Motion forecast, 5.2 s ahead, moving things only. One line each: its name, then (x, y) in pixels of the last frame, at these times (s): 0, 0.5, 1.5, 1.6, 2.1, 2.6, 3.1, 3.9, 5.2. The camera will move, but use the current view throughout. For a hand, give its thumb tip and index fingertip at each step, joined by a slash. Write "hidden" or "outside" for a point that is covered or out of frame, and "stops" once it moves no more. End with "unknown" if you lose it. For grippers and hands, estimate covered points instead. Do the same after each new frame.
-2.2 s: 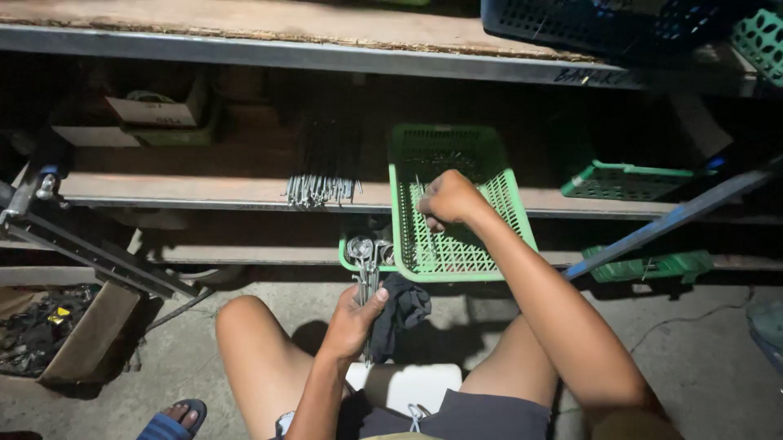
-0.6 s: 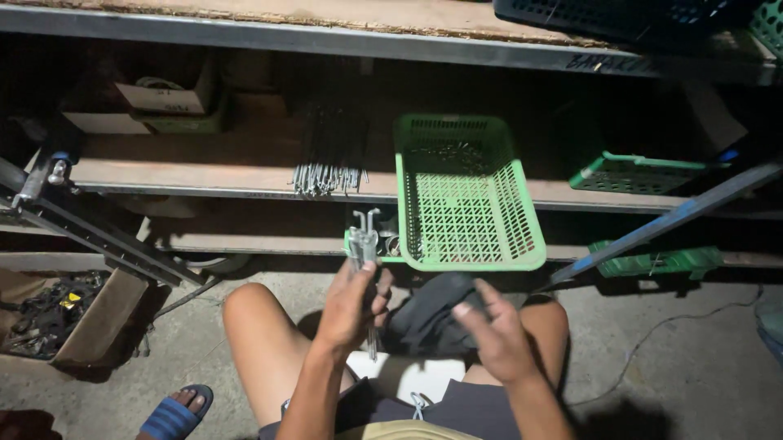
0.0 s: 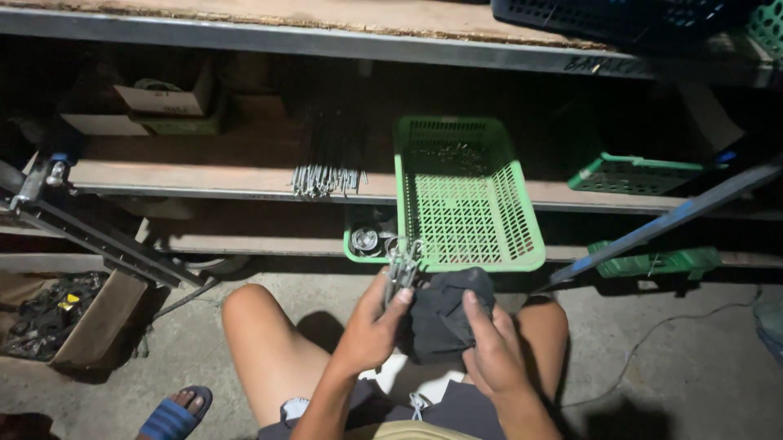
bundle of metal spokes: (399, 276) (404, 264) (373, 258) (374, 257) (399, 258) (395, 259) (391, 284) (378, 272) (391, 269)
dark gray cloth: (443, 315) (440, 307) (416, 307) (414, 306) (410, 352) (411, 348) (444, 321) (443, 319) (421, 342)
left hand: (407, 290)/(407, 262) (412, 280)/(401, 252) (387, 251)/(393, 238) (389, 254)/(395, 249) (410, 274)/(405, 269) (407, 270)/(412, 265) (411, 290)/(406, 289) (406, 281)/(399, 292) (390, 290)/(375, 292)
right hand: (471, 296)/(450, 282) (451, 288)/(445, 275) (418, 340)/(432, 308) (413, 334)/(427, 327) (421, 355)/(436, 373) (434, 366)/(442, 398) (464, 343)/(469, 356) (457, 317)/(447, 304) (436, 332)/(463, 353)

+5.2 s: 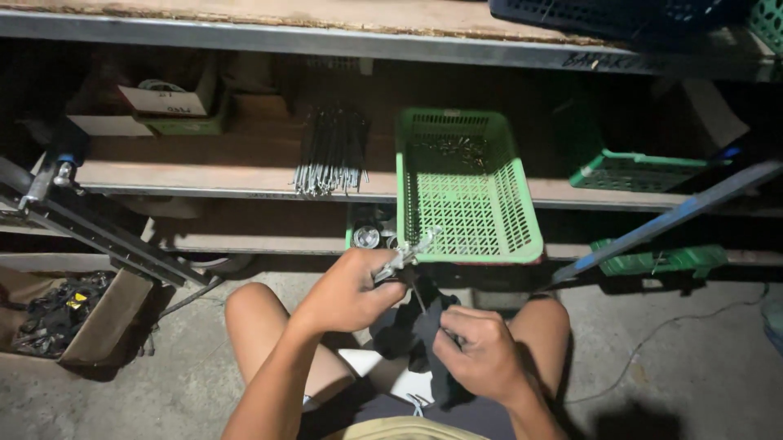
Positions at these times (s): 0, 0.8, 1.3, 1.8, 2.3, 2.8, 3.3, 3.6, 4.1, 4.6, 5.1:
bundle of metal spokes: (394, 264) (374, 314) (408, 367) (412, 369) (399, 347) (397, 328) (389, 354) (401, 333) (409, 334) (405, 333) (390, 320)
dark gray cloth: (423, 336) (433, 331) (423, 309) (436, 315) (418, 318) (445, 288) (454, 299) (430, 317) (444, 300) (439, 313) (448, 298)
single metal spoke: (418, 297) (417, 289) (462, 289) (451, 303) (441, 285) (460, 285) (456, 302) (456, 282) (449, 306) (451, 295) (447, 293)
left hand: (393, 284)/(378, 286) (415, 319)/(422, 323) (399, 379)/(427, 348) (395, 373)/(427, 348) (392, 354)/(414, 334) (415, 334)/(398, 355) (399, 364)/(400, 372) (411, 349)/(409, 357) (421, 349)/(421, 358) (414, 350)/(415, 355) (403, 336)/(410, 339)
right hand: (438, 326)/(465, 347) (444, 327)/(431, 329) (453, 301)/(450, 317) (455, 305)/(443, 300) (428, 325)/(415, 315) (469, 277)/(463, 254) (494, 257)/(486, 241) (449, 321)/(438, 299) (463, 302)/(459, 274) (454, 304)/(459, 275) (476, 288)/(482, 259)

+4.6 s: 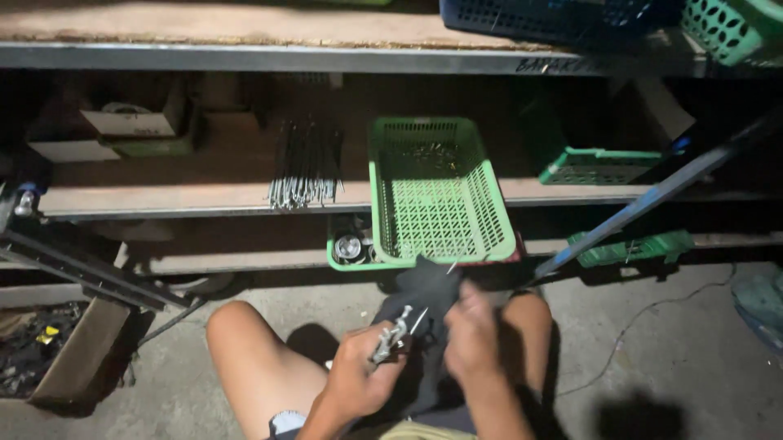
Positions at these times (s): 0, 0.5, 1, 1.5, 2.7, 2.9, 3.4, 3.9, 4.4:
bundle of metal spokes: (389, 339) (374, 326) (338, 321) (365, 266) (377, 331) (362, 333) (368, 323) (367, 332) (382, 332)
dark gray cloth: (423, 315) (431, 300) (466, 294) (412, 361) (426, 310) (430, 292) (405, 307) (404, 318) (425, 299)
single metal spoke: (433, 297) (429, 295) (442, 292) (397, 311) (431, 279) (422, 301) (423, 287) (424, 273) (425, 300)
left hand: (400, 354)/(401, 359) (388, 341)/(395, 344) (362, 327)/(363, 340) (395, 268)/(368, 301) (400, 343)/(377, 364) (390, 345)/(381, 367) (395, 328)/(378, 351) (400, 339)/(392, 357) (398, 346)/(397, 354)
right hand: (437, 306)/(440, 277) (457, 288)/(461, 259) (515, 255)/(503, 249) (408, 352)/(410, 365) (438, 284)/(422, 283) (454, 277)/(454, 266) (416, 317)/(429, 305) (426, 312)/(442, 324) (453, 281)/(444, 277)

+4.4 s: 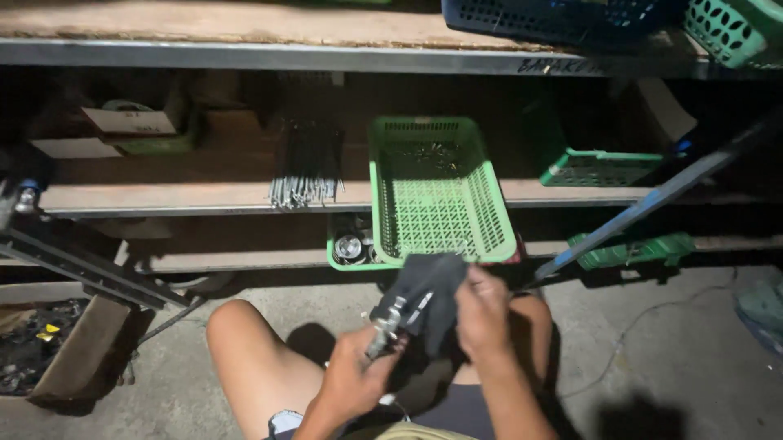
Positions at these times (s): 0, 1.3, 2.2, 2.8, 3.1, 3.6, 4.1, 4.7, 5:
bundle of metal spokes: (384, 332) (367, 191) (387, 261) (384, 314) (362, 301) (381, 301) (375, 311) (388, 330) (365, 329)
dark gray cloth: (427, 299) (428, 326) (427, 299) (454, 277) (443, 287) (412, 322) (407, 325) (420, 322) (431, 299)
single metal spoke: hidden hidden hidden (429, 291) (410, 242) (432, 253) (433, 266) (443, 275) (431, 294)
left hand: (400, 346)/(399, 355) (392, 201)/(381, 214) (405, 270)/(401, 277) (399, 323)/(396, 330) (383, 299)/(383, 311) (395, 316)/(396, 327) (395, 321)/(398, 315) (404, 341)/(394, 344) (390, 332)/(394, 355)
right hand: (455, 282)/(447, 278) (454, 297)/(440, 292) (444, 267)/(433, 267) (488, 233)/(477, 235) (477, 253)/(462, 262) (412, 294)/(407, 309) (402, 306)/(393, 298) (431, 297)/(419, 284) (444, 288)/(443, 267)

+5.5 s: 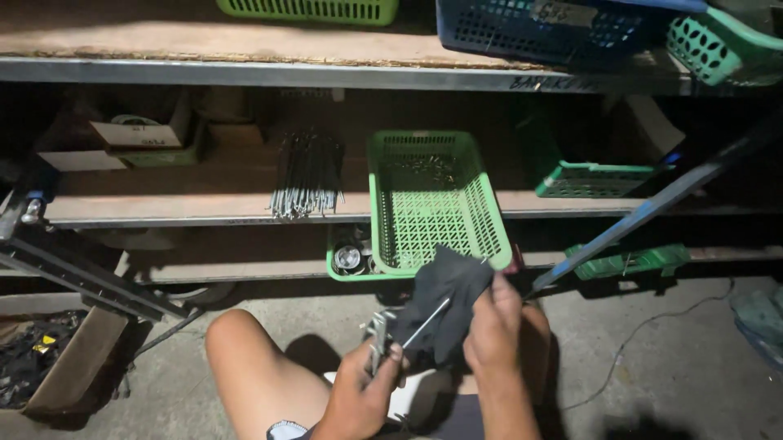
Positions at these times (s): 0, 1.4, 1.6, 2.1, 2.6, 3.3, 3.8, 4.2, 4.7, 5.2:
bundle of metal spokes: (377, 341) (369, 344) (379, 341) (378, 341) (370, 349) (378, 339) (369, 343) (375, 229) (369, 198) (342, 242)
dark gray cloth: (440, 303) (423, 310) (410, 342) (406, 324) (433, 311) (400, 331) (433, 310) (431, 321) (400, 295) (404, 323)
single metal spoke: (442, 306) (426, 308) (431, 293) (428, 286) (432, 305) (418, 283) (427, 310) (395, 198) hidden hidden
left hand: (399, 351)/(403, 369) (388, 347)/(393, 369) (390, 354)/(396, 354) (393, 350)/(394, 364) (393, 355)/(388, 363) (394, 348)/(393, 354) (391, 353)/(389, 366) (371, 253)/(361, 252) (373, 191)/(374, 189) (339, 206)/(359, 209)
right hand: (472, 274)/(466, 263) (434, 295)/(428, 274) (413, 321)/(398, 322) (414, 328)/(397, 318) (454, 285)/(453, 270) (405, 322)/(394, 328) (463, 273)/(454, 268) (455, 290)/(446, 284) (430, 241)/(424, 238) (421, 296)/(410, 284)

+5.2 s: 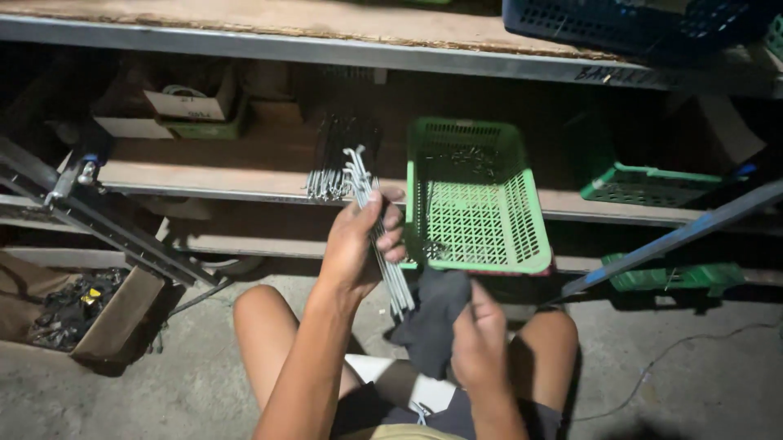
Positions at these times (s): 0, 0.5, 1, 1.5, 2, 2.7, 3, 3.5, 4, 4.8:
bundle of metal spokes: (377, 230) (385, 233) (367, 246) (397, 270) (408, 295) (404, 335) (382, 368) (399, 334) (385, 345) (393, 345)
dark gray cloth: (432, 318) (408, 334) (426, 331) (425, 330) (437, 326) (433, 329) (455, 289) (420, 329) (455, 288) (447, 292)
single metal spoke: hidden hidden (448, 206) (411, 203) (469, 249) (453, 252) (449, 308) (452, 257) (458, 294) (455, 297)
left hand: (378, 192)/(397, 197) (391, 201)/(413, 198) (373, 216)/(392, 228) (429, 275)/(427, 285) (435, 309)/(429, 318) (404, 344)/(398, 347) (383, 380)/(398, 386) (401, 347)/(401, 337) (406, 354)/(409, 360) (415, 353)/(412, 362)
right hand: (452, 293)/(441, 279) (430, 309)/(436, 326) (448, 294)/(433, 284) (440, 298)/(429, 284) (448, 290)/(437, 291) (437, 288)/(420, 297) (506, 243)/(494, 236) (427, 321)/(411, 307) (503, 252)/(490, 244) (491, 268)/(482, 266)

